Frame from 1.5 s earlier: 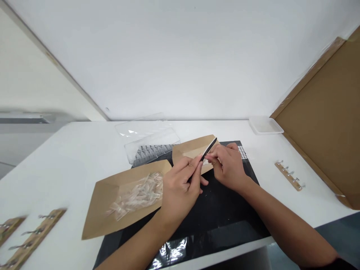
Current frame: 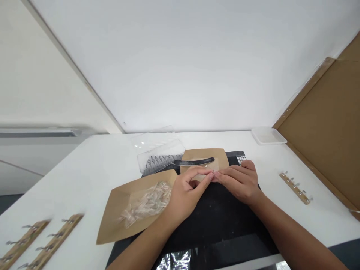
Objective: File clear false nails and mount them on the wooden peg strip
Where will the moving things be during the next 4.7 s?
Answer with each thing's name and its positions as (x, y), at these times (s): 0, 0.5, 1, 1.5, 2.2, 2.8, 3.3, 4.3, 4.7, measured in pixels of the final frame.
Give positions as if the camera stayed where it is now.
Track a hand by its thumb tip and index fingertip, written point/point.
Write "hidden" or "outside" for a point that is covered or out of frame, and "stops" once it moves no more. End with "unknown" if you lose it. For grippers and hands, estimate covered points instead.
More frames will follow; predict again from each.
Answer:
wooden peg strip: (55, 242) (55, 242) (55, 242) (55, 242) (63, 257) (227, 206) (223, 208) (222, 212) (222, 212)
clear false nail: (215, 174) (214, 175) (209, 181) (208, 185) (211, 184) (226, 177) (219, 194) (216, 209) (216, 209)
left hand: (213, 175)/(213, 174) (214, 178)/(213, 177) (197, 184)/(204, 187) outside outside (219, 212)/(218, 207) (218, 214)/(219, 212) (215, 217)/(216, 202) (214, 216)/(215, 199)
right hand: (217, 175)/(216, 175) (212, 177)/(215, 175) (210, 183)/(212, 178) (208, 187)/(208, 182) (211, 187)/(210, 182) (224, 181)/(227, 172) (215, 208)/(220, 195) (213, 220)/(220, 209) (213, 218)/(221, 208)

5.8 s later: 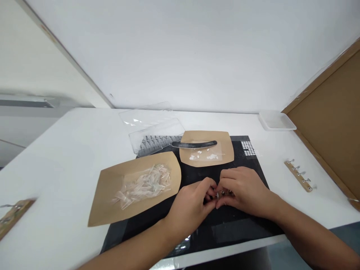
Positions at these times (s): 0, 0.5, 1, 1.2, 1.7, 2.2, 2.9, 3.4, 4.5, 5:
wooden peg strip: (224, 194) (225, 195) (231, 191) stops
left hand: (218, 201)/(216, 193) (216, 198)/(217, 196) (216, 200)/(221, 193) (216, 203)/(221, 193) (216, 204)/(221, 195) (213, 201)/(221, 193) (212, 199)/(221, 191) (212, 197)/(216, 195) (204, 177)/(216, 167) (208, 177)/(220, 173)
right hand: (213, 203)/(221, 193) (219, 193)/(224, 178) (227, 168)/(230, 168) (227, 170)/(229, 169) (224, 173)/(228, 170) (226, 165)/(226, 154) (189, 177)/(184, 171) (137, 197)/(137, 185) (221, 180)/(218, 166) (217, 192)/(216, 171)

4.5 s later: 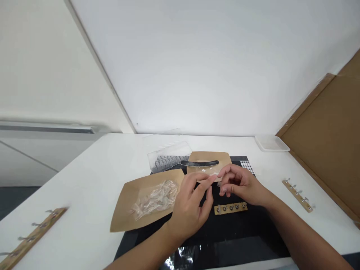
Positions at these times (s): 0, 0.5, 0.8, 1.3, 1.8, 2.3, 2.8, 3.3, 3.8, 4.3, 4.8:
black curved nail file: (200, 164) (200, 164) (200, 164) (200, 164) (205, 164) (215, 163) (226, 171) (226, 177) (216, 170) (219, 162) (221, 167)
clear false nail: (218, 178) (217, 181) (217, 181) (223, 167) (230, 166) (228, 170) (228, 174) (226, 173) (225, 172) (228, 167) (222, 169)
left hand: (208, 188)/(217, 178) (211, 188)/(220, 183) (212, 186)/(219, 182) (208, 176)/(215, 162) (203, 168)/(201, 165) (213, 166)/(210, 166) (225, 175)/(227, 169) (226, 176)/(228, 174) (224, 169)/(221, 175) (219, 168)/(219, 171) (222, 172)/(221, 185)
right hand: (221, 190)/(219, 179) (218, 201)/(217, 184) (215, 189)/(216, 181) (225, 169)/(225, 169) (232, 168)/(231, 168) (230, 173)/(229, 174) (228, 174)/(226, 174) (228, 174)/(227, 173) (226, 171)/(225, 171) (231, 168)/(227, 168) (227, 168)/(228, 176)

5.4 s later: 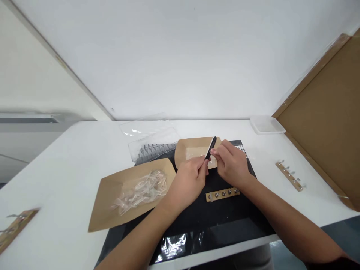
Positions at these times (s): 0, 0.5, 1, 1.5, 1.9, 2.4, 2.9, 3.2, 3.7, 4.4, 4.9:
black curved nail file: (208, 154) (209, 151) (207, 153) (206, 152) (206, 153) (206, 152) (208, 151) (209, 150) (206, 149) (201, 147) (206, 149)
clear false nail: (211, 152) (212, 148) (211, 150) (208, 153) (207, 156) (207, 153) (209, 156) (216, 155) (218, 157) (213, 159) (215, 159)
left hand: (209, 161)/(207, 176) (208, 159)/(206, 174) (206, 159)/(204, 174) (205, 159)/(203, 173) (206, 160)/(204, 174) (206, 160)/(204, 174) (207, 158)/(209, 167) (207, 158)/(210, 165) unknown
right hand: (217, 150)/(219, 161) (217, 149)/(218, 158) (214, 149)/(215, 157) (213, 150)/(213, 158) (214, 150)/(216, 158) (215, 150)/(215, 158) (211, 154)/(214, 161) (216, 153)/(218, 155) (218, 156)/(222, 154) (216, 163)/(213, 159) (216, 161)/(216, 156)

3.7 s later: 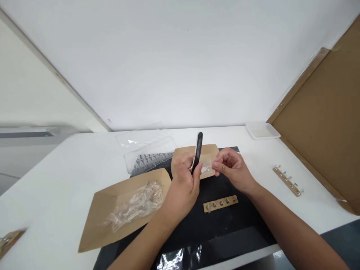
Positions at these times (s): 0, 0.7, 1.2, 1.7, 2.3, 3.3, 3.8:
black curved nail file: (202, 157) (197, 156) (202, 157) (201, 157) (210, 161) (208, 163) (206, 164)
clear false nail: (213, 165) (208, 167) (211, 167) (211, 168) (211, 164) (210, 158) (207, 162)
right hand: (213, 164)/(217, 162) (211, 171)/(208, 167) (212, 169)/(211, 164) (214, 169)/(211, 168) (214, 166)/(212, 167) (212, 156)/(213, 163) (209, 157)/(213, 167)

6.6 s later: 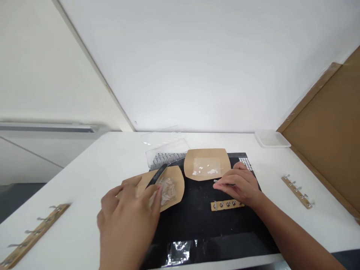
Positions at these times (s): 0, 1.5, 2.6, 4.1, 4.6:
clear false nail: (215, 181) (217, 185) (223, 202) stops
left hand: (162, 187)/(162, 187) (220, 186)/(210, 188) (217, 191)/(218, 194) (217, 200)/(222, 202) (219, 201)/(223, 202)
right hand: (215, 185)/(220, 185) (216, 198)/(220, 188) (224, 214)/(222, 200) (223, 211)/(221, 200) (224, 211)/(222, 198)

